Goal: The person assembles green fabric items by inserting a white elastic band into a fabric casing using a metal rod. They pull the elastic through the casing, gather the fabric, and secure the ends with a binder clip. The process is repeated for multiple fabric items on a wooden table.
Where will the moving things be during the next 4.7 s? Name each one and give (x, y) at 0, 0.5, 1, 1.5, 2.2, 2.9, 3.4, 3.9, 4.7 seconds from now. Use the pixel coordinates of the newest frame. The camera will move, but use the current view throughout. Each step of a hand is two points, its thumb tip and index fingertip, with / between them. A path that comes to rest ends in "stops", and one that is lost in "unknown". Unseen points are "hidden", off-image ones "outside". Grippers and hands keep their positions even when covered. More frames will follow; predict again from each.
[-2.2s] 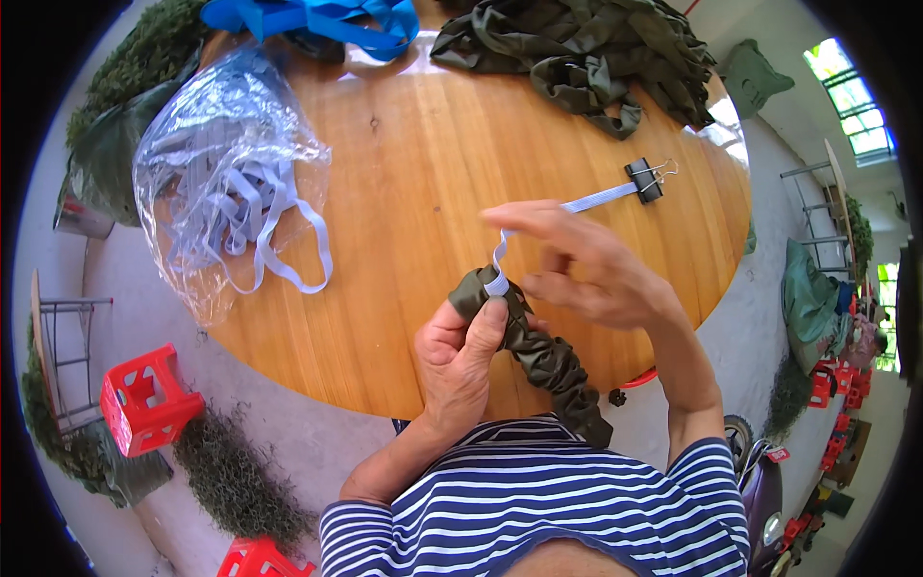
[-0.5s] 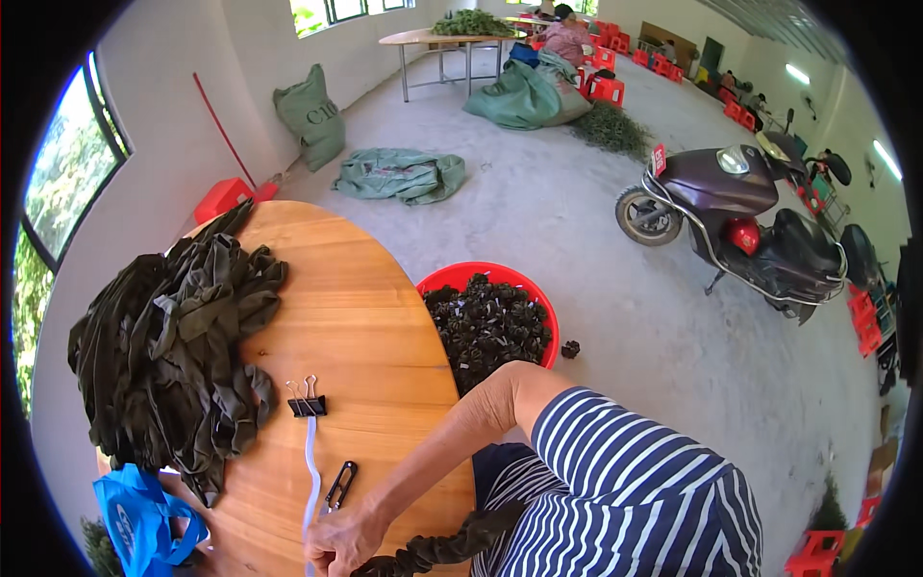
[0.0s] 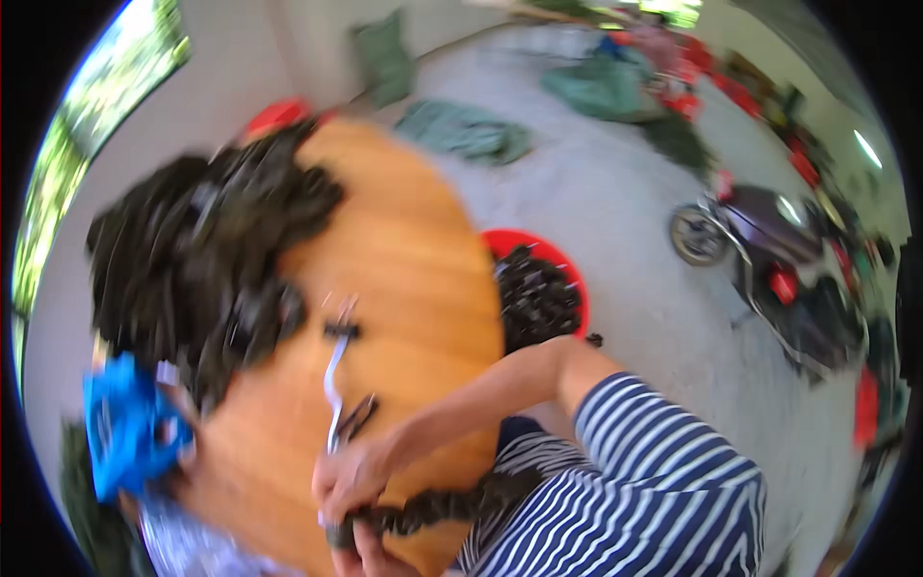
olive green fabric casing: (425, 509) (389, 519) (367, 521) (359, 523) (332, 517) (325, 468) (325, 491) (294, 494) (218, 443)
white elastic band: (333, 397) (304, 454) (296, 462) (299, 454) (307, 443) (319, 346) (344, 323) (338, 319) (274, 361)
thin metal rod: hidden hidden (278, 529) (255, 512) (257, 399) (285, 286) (351, 194) (383, 154) (291, 315)
black binder clip: (342, 329) (342, 329) (342, 329) (342, 329) (342, 329) (342, 329) (342, 329) (342, 329) (352, 345)
left hand: (353, 519)/(351, 501) (344, 527)/(337, 515) (322, 532)/(321, 514) (326, 525)/(331, 510) (306, 501)/(338, 483) (319, 485)/(316, 474) (335, 523)/(342, 525) (292, 509)/(303, 510) (209, 447)/(214, 446)
right hand: (330, 522)/(355, 515) (436, 506)/(431, 497) (428, 510)/(432, 494) (387, 530)/(403, 521) (224, 380)/(254, 403) (263, 256)/(278, 288) (342, 143)/(348, 157) (374, 119)/(383, 124) (294, 325)/(310, 335)

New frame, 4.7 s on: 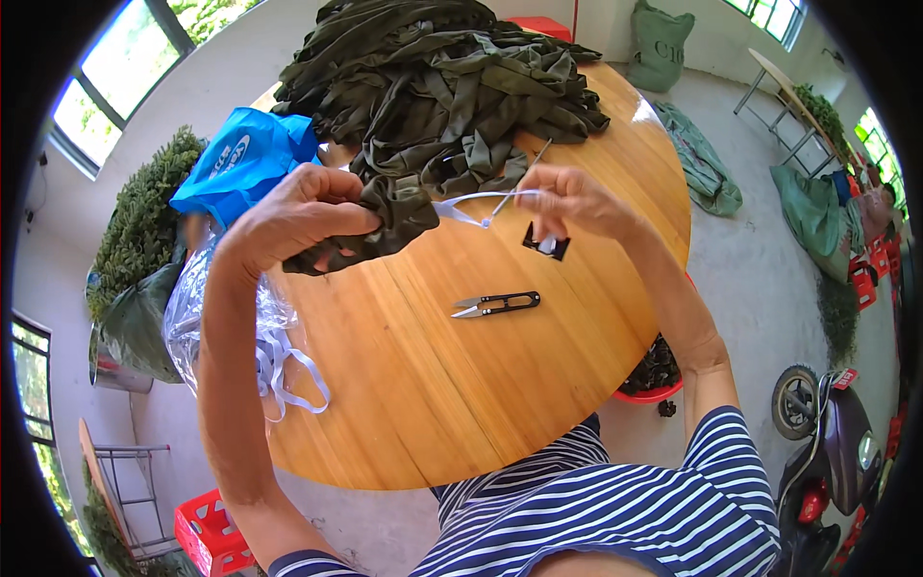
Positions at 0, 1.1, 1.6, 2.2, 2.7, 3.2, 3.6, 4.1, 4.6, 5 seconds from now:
olive green fabric casing: (382, 224) (387, 216) (411, 221) (443, 184) (478, 168) (479, 172) (481, 149) (494, 131) (437, 177) (385, 292)
white elastic band: (476, 202) (452, 250) (459, 244) (458, 243) (470, 240) (458, 234) (459, 256) (442, 245) (433, 246) (425, 247)
thin metal rod: (522, 179) (488, 231) (485, 234) (507, 230) (496, 213) (487, 200) (492, 201) (498, 203) (517, 200) (517, 201)
black binder clip: (547, 241) (465, 249) (466, 249) (479, 253) (476, 236) (465, 238) (472, 262) (441, 259) (437, 267) (438, 256)
left hand: (372, 220)/(373, 224) (398, 178)/(389, 189) (429, 140)/(417, 177) (449, 116)/(429, 153) (453, 218)/(443, 235) (475, 148)/(465, 166) (438, 208)/(445, 220) (436, 224)/(438, 202) (416, 205)/(381, 135) (312, 337)/(316, 321)
right hand: (523, 187)/(522, 207) (421, 190)/(395, 133) (437, 141)/(430, 122) (456, 145)/(442, 71) (523, 104)/(510, 99) (469, 104)/(451, 66) (527, 72)/(510, 48) (559, 40)/(534, 29) (423, 120)/(398, 101) (475, 215)/(454, 199)

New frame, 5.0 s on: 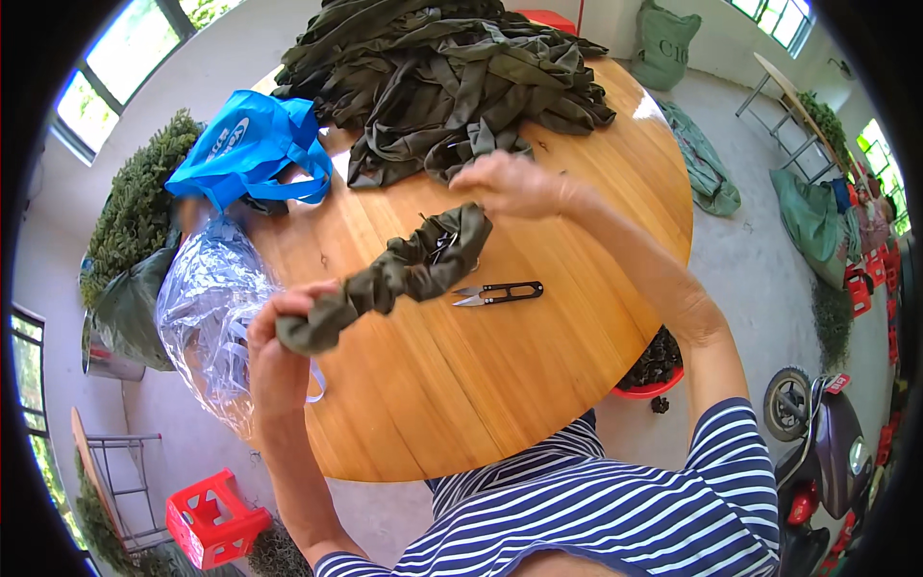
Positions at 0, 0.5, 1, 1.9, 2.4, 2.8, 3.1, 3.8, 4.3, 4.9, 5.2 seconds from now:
olive green fabric casing: (389, 277) (406, 312) (418, 327) (382, 315) (387, 308) (400, 301) (468, 254) (481, 254) (396, 285) (379, 300) (388, 299)
white elastic band: (430, 233) (419, 234) (473, 226) (476, 278) (497, 312) (472, 279) (553, 152) (520, 185) (499, 230) (461, 266) (451, 309)
thin metal rod: (527, 190) (527, 192) (589, 177) (588, 244) (622, 285) (596, 242) (621, 147) (618, 159) (618, 169) (564, 211) (560, 215)
black binder clip: (444, 242) (424, 240) (435, 259) (460, 253) (478, 267) (510, 311) (535, 210) (515, 237) (469, 268) (428, 324) (428, 329)
left hand: (312, 321)/(316, 305) (344, 336)/(335, 295) (378, 313)/(373, 308) (492, 305)/(448, 281) (478, 325)/(460, 271) (496, 309)/(463, 259) (414, 334)/(424, 327) (470, 248)/(483, 216) (367, 307)/(362, 327) (389, 318)/(376, 340) (399, 298)/(395, 320)
right hand: (480, 204)/(459, 186) (476, 215)/(483, 205) (542, 190)/(549, 191) (555, 261)/(567, 248) (584, 306)/(590, 295) (546, 247)/(559, 237) (613, 147)/(620, 159) (605, 158)/(612, 166) (597, 169)/(606, 178) (521, 219)/(518, 207) (444, 296)/(452, 291)

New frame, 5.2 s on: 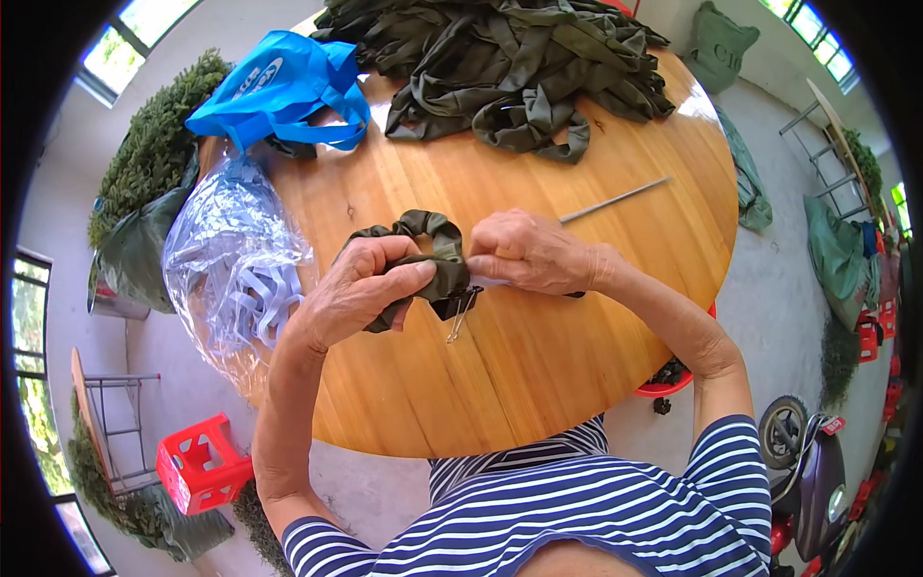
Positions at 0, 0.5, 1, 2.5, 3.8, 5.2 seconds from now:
olive green fabric casing: (418, 264) (414, 269) (410, 310) (386, 348) (381, 317) (432, 310)
white elastic band: (483, 281) (471, 246) (535, 176) (511, 205) (474, 246) (507, 288)
thin metal rod: (613, 201) (614, 186) (687, 134) (582, 170) stops
black binder clip: (461, 303) (456, 289) (441, 242) (422, 317) (427, 303) (487, 301)
left hand: (433, 265)/(423, 288) (414, 264)/(412, 284) (384, 336)/(390, 348) (387, 340)/(398, 325) (381, 287)/(388, 274) (411, 306)/(391, 254)
right hand: (477, 267)/(486, 262) (479, 248)/(486, 256) (604, 111)/(605, 113) (599, 118)/(607, 124) (481, 244)/(495, 245) (484, 276)/(496, 274)

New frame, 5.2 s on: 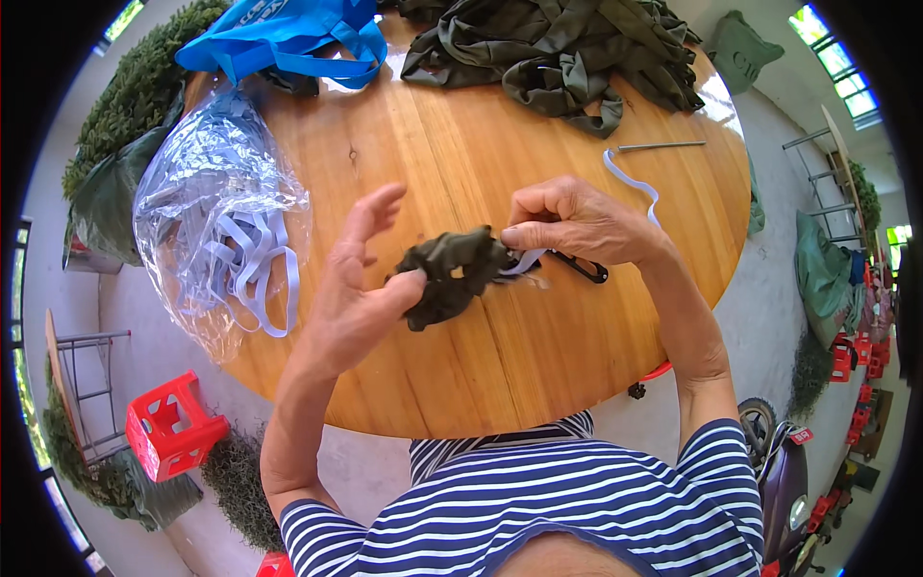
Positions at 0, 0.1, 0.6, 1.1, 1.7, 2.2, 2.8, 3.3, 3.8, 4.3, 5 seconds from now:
olive green fabric casing: (450, 274) (468, 253) (443, 336) (393, 346) (434, 325) stops
olive green fabric casing: hidden hidden hidden hidden hidden (503, 73) outside (419, 159) (445, 169) (496, 166) (500, 166)
white elastic band: (531, 258) (528, 252) (502, 265) (533, 225) (584, 219) (607, 253) (616, 264) (561, 261) (540, 250) stops
thin metal rod: (660, 146) (660, 146) (660, 146) (660, 146) (667, 146) (704, 195) (746, 174) (566, 107) (516, 126) (564, 128) (549, 129)
black binder clip: (508, 270) (520, 268) (499, 301) (453, 317) (485, 303) stops
left hand: (424, 267)/(404, 205) (479, 284)/(467, 198) (476, 293)/(475, 285) (425, 307)/(421, 302) (460, 295)/(456, 281) (517, 74)/(495, 76) unknown
right hand: (509, 241)/(519, 241) (503, 226)/(521, 233) (521, 259)/(533, 260) (569, 201)/(581, 205) (648, 136)/(662, 142) (693, 202)/(705, 173) (743, 177)/(726, 150) (523, 125)/(510, 139) (481, 176)/(479, 184) (522, 139)/(515, 153) (533, 136)/(533, 151)

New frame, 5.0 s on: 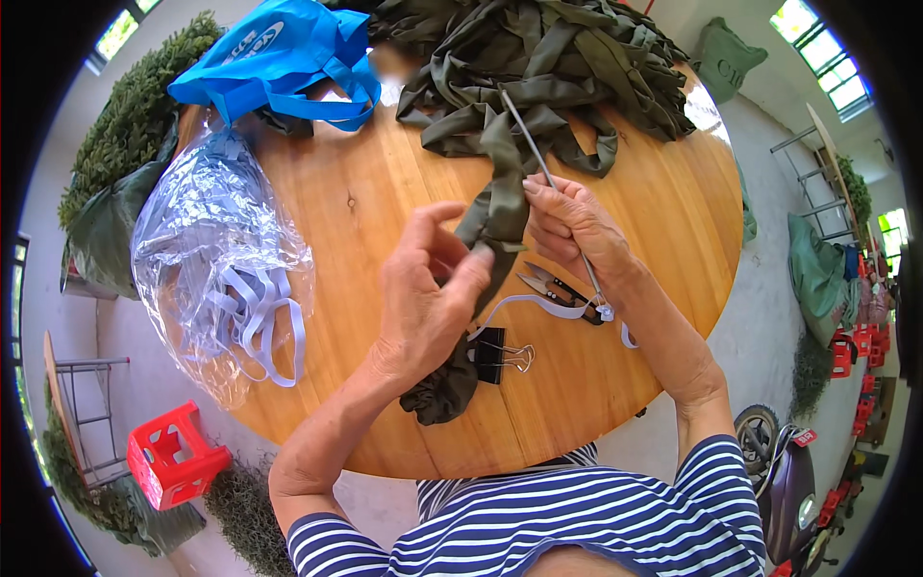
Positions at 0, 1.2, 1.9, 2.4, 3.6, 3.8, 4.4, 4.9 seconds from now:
olive green fabric casing: (500, 216) (487, 221) (498, 230) (492, 229) (482, 223) (460, 237) (464, 240) (499, 204)
white elastic band: (541, 301) (545, 308) (634, 302) (546, 304) (557, 339) (559, 344) (560, 362) (543, 358)
thin metal rod: (552, 190) (533, 210) (504, 237) (533, 213) (516, 244) (493, 259) hidden hidden
left hand: (482, 250)/(456, 206) (473, 230)/(474, 231) (475, 237)/(482, 240) (467, 229)/(466, 233) (440, 202)/(457, 214) (409, 191)/(432, 193) (361, 188)/(386, 182) (447, 215)/(464, 211)
right hand: (532, 184)/(533, 198) (503, 260)/(505, 255) (492, 288)/(501, 286) (503, 242)/(505, 252) (509, 245)/(489, 218) (496, 265)/(473, 238) (489, 265)/(461, 238) (468, 264)/(455, 237)

